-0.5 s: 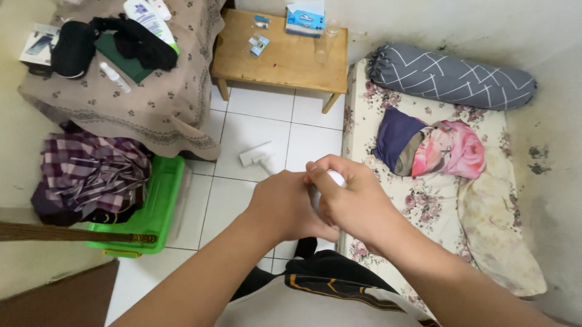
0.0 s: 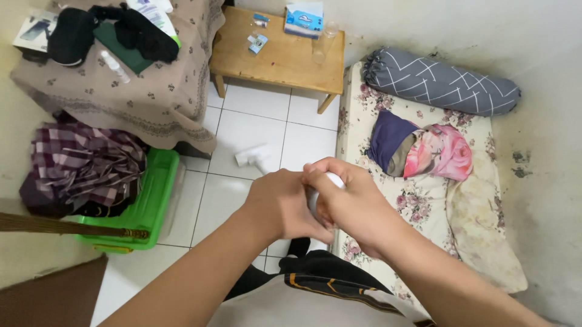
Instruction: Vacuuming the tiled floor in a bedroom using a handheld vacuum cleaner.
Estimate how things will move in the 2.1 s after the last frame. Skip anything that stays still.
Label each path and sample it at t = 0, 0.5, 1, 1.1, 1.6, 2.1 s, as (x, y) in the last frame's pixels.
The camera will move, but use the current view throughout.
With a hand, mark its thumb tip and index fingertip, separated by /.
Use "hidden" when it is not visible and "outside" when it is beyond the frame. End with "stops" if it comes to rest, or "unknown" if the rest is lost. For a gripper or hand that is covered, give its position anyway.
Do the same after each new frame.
white stick vacuum cleaner: (312, 193) (274, 198) (265, 240) (275, 244) outside outside
left hand: (325, 242)/(301, 211) (292, 235)/(282, 200) (277, 303)/(284, 230) (284, 303)/(281, 230) outside/(304, 300) outside
right hand: (307, 174)/(303, 184) (275, 185)/(275, 186) (277, 235)/(276, 237) (291, 238)/(288, 239) (316, 323)/(312, 322) outside

